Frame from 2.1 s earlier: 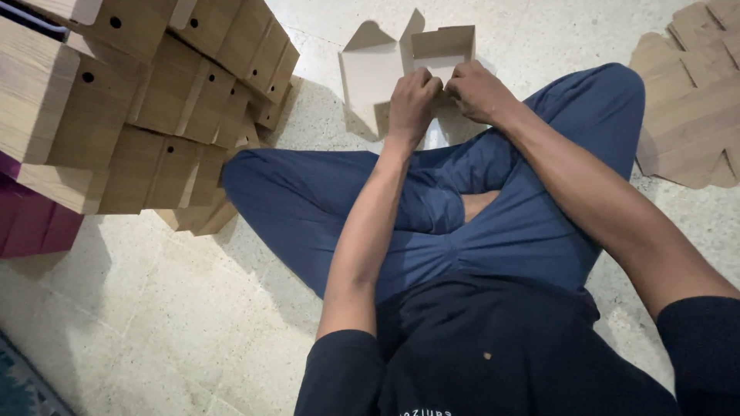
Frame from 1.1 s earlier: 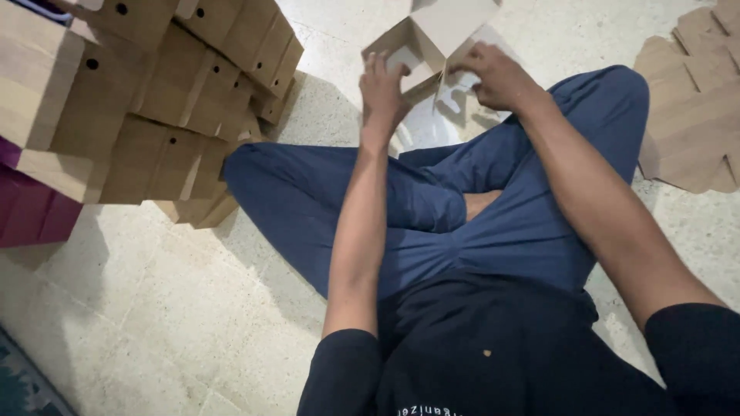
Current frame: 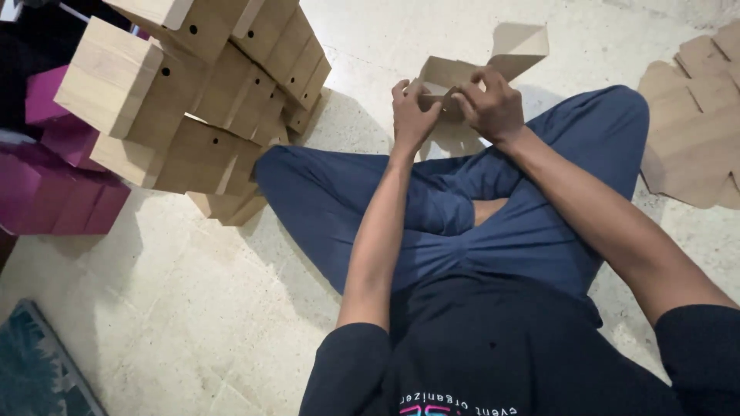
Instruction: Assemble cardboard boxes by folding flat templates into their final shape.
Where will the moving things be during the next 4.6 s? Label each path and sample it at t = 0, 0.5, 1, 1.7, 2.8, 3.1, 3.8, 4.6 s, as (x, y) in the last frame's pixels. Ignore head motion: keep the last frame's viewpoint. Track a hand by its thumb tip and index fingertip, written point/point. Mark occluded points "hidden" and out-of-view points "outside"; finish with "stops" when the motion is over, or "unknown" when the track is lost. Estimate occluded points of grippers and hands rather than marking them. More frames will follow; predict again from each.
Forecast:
small wood-grain cardboard box: (460, 83) (471, 95) (482, 92) (481, 92) (458, 88) (459, 69) (448, 72) (434, 71)
left hand: (438, 103)/(428, 92) (442, 105)/(434, 96) (479, 149)/(487, 124) (409, 107)/(392, 64) (445, 100)/(430, 65) (450, 94)/(420, 80) (436, 98)/(412, 86) (405, 71)/(406, 86)
right hand: (455, 90)/(462, 89) (457, 117)/(450, 90) (491, 96)/(481, 82) (487, 129)/(486, 128) (466, 105)/(466, 99) (462, 96)/(467, 110) (449, 84)/(462, 90) (442, 109)/(435, 84)

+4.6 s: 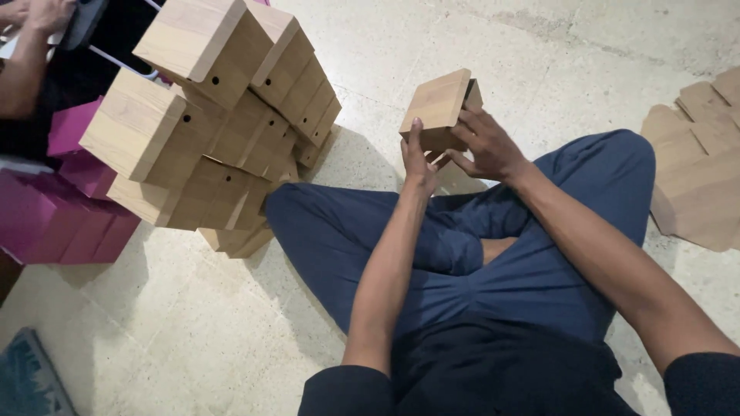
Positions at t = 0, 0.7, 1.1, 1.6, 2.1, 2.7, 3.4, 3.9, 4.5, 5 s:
small wood-grain cardboard box: (442, 113) (469, 111) (464, 125) (460, 132) (460, 135) (460, 136) (462, 131) (465, 125) (460, 127) (466, 124)
left hand: (415, 114)/(415, 125) (408, 125)/(409, 125) (460, 153)/(453, 121) (459, 156)/(462, 120) (465, 150)/(462, 124) (456, 156)/(460, 125) (459, 162)/(466, 129) (461, 152)/(468, 124) (464, 150)/(459, 110) (470, 145)/(453, 106)
right hand: (449, 148)/(443, 124) (474, 139)/(504, 78) (462, 151)/(484, 106) (456, 161)/(460, 100) (456, 162)/(461, 103) (456, 152)/(463, 112) (467, 122)/(469, 110) (463, 117)/(476, 110) (472, 117)/(465, 92) (469, 152)/(466, 96)

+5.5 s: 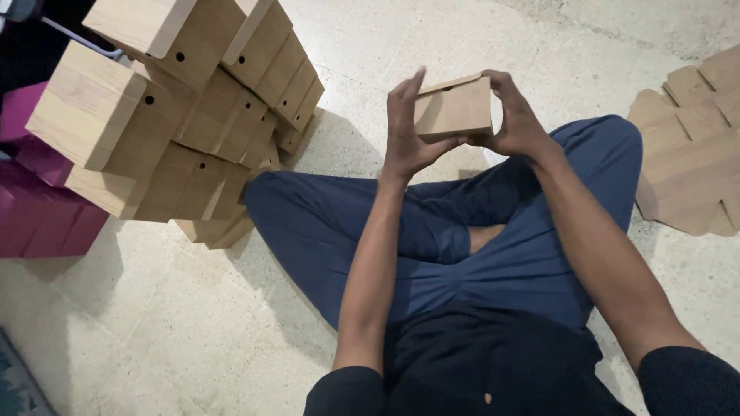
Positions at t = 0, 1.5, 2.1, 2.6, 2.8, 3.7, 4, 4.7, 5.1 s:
small wood-grain cardboard box: (453, 110) (429, 91) (447, 91) (433, 102) (429, 100) (371, 53) (414, 63) stops
flat die-cut cardboard template: (694, 148) (694, 148) (694, 148) (694, 148) (694, 148) (694, 148) (694, 148) outside outside
left hand: (467, 139)/(419, 72) (420, 98)/(401, 89) (417, 101)/(399, 79) (426, 110)/(402, 102) (417, 112)/(405, 115) (384, 95)/(362, 78) (430, 153)/(419, 137) (458, 207)/(464, 204) (484, 183)/(489, 175)
right hand: (462, 138)/(476, 80) (466, 115)/(485, 56) (465, 128)/(476, 64) (466, 117)/(466, 104) (462, 113)/(467, 98) (395, 91)/(404, 57) (473, 125)/(484, 94) (649, 234)/(676, 218) (696, 226)/(730, 216)

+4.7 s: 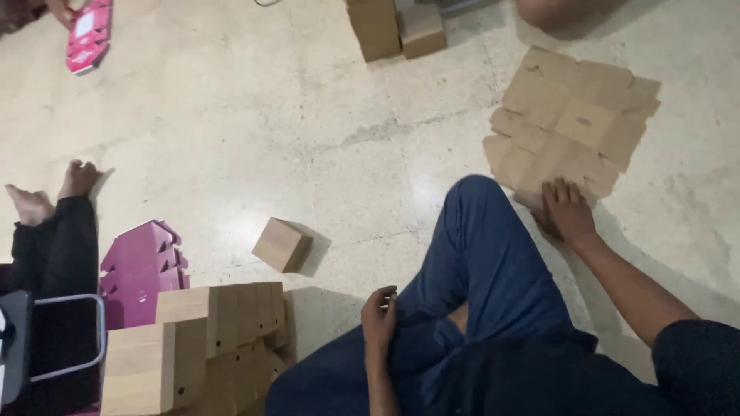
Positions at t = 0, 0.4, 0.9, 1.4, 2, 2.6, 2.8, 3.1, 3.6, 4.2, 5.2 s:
small wood-grain cardboard box: (282, 245) (282, 245) (282, 245) (282, 245) (230, 260) (182, 281) stops
flat die-cut cardboard template: (572, 125) (563, 129) (295, 241) (332, 259) (356, 232) (352, 227) (351, 227) (342, 230) (347, 231) (330, 229) (327, 242)
left hand: (391, 295)/(395, 287) (397, 261)/(397, 252) (275, 280)/(300, 253) (322, 300)/(314, 298) (294, 237)/(283, 219) (342, 250)/(318, 245) (383, 271)/(346, 259) (393, 279)/(362, 258) (397, 265)/(368, 238) (331, 246)/(331, 234) (373, 291)/(351, 251)
right hand: (543, 204)/(547, 183) (563, 181)/(577, 158) (427, 238)/(409, 231) (431, 175)/(430, 165) (397, 249)/(382, 229) (402, 229)/(409, 199) (397, 235)/(393, 212) (402, 227)/(405, 191) (398, 218)/(405, 208) (319, 251)/(328, 246) (396, 272)/(360, 251)

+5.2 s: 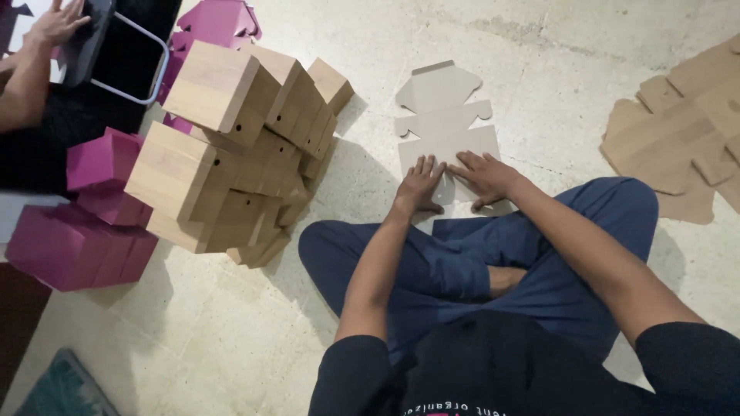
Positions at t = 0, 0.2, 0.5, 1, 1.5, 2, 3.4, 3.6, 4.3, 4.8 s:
flat die-cut cardboard template: (445, 136) (447, 135) (446, 139) (449, 140) (454, 140) (445, 132) (431, 116) (430, 117) (435, 101) (436, 114)
left hand: (440, 211)/(443, 163) (440, 211)/(447, 164) (446, 196)/(441, 178) (431, 176)/(430, 173) (435, 186)/(427, 170) (432, 197)/(439, 185) (413, 195)/(423, 174) (408, 195)/(414, 176) (427, 159)/(429, 156) (432, 171)/(448, 151)
right hand: (470, 208)/(448, 168) (473, 212)/(448, 178) (474, 201)/(455, 178) (487, 174)/(490, 174) (506, 175)/(526, 166) (471, 195)/(458, 176) (459, 201)/(462, 168) (459, 195)/(463, 166) (488, 140)/(485, 137) (496, 143)/(493, 122)

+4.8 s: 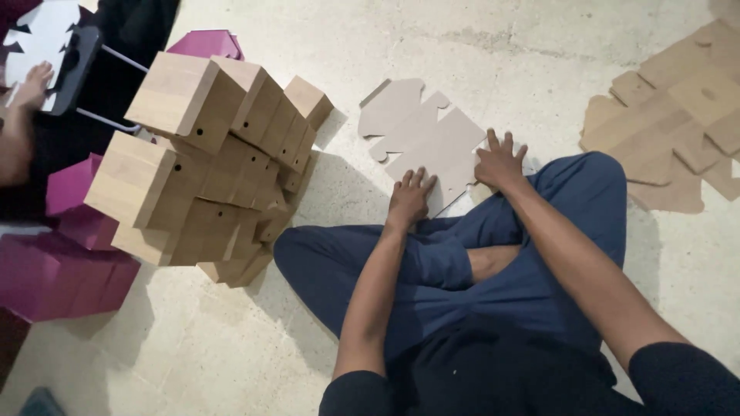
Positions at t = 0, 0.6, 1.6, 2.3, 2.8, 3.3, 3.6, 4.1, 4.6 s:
flat die-cut cardboard template: (421, 141) (410, 161) (406, 171) (405, 172) (413, 178) (426, 163) (427, 159) stops
left hand: (420, 197)/(435, 177) (447, 193)/(449, 172) (440, 196)/(460, 178) (440, 199)/(458, 181) (413, 203)/(417, 175) (411, 202)/(422, 173) (411, 203)/(422, 171) (431, 200)/(444, 183) (425, 198)/(443, 176)
right hand: (482, 166)/(478, 146) (469, 205)/(456, 161) (458, 174)/(478, 164) (468, 177)/(475, 160) (468, 185)/(455, 172) (455, 214)/(430, 183) (454, 181)/(443, 165) (445, 183)/(442, 171) (459, 205)/(461, 196)

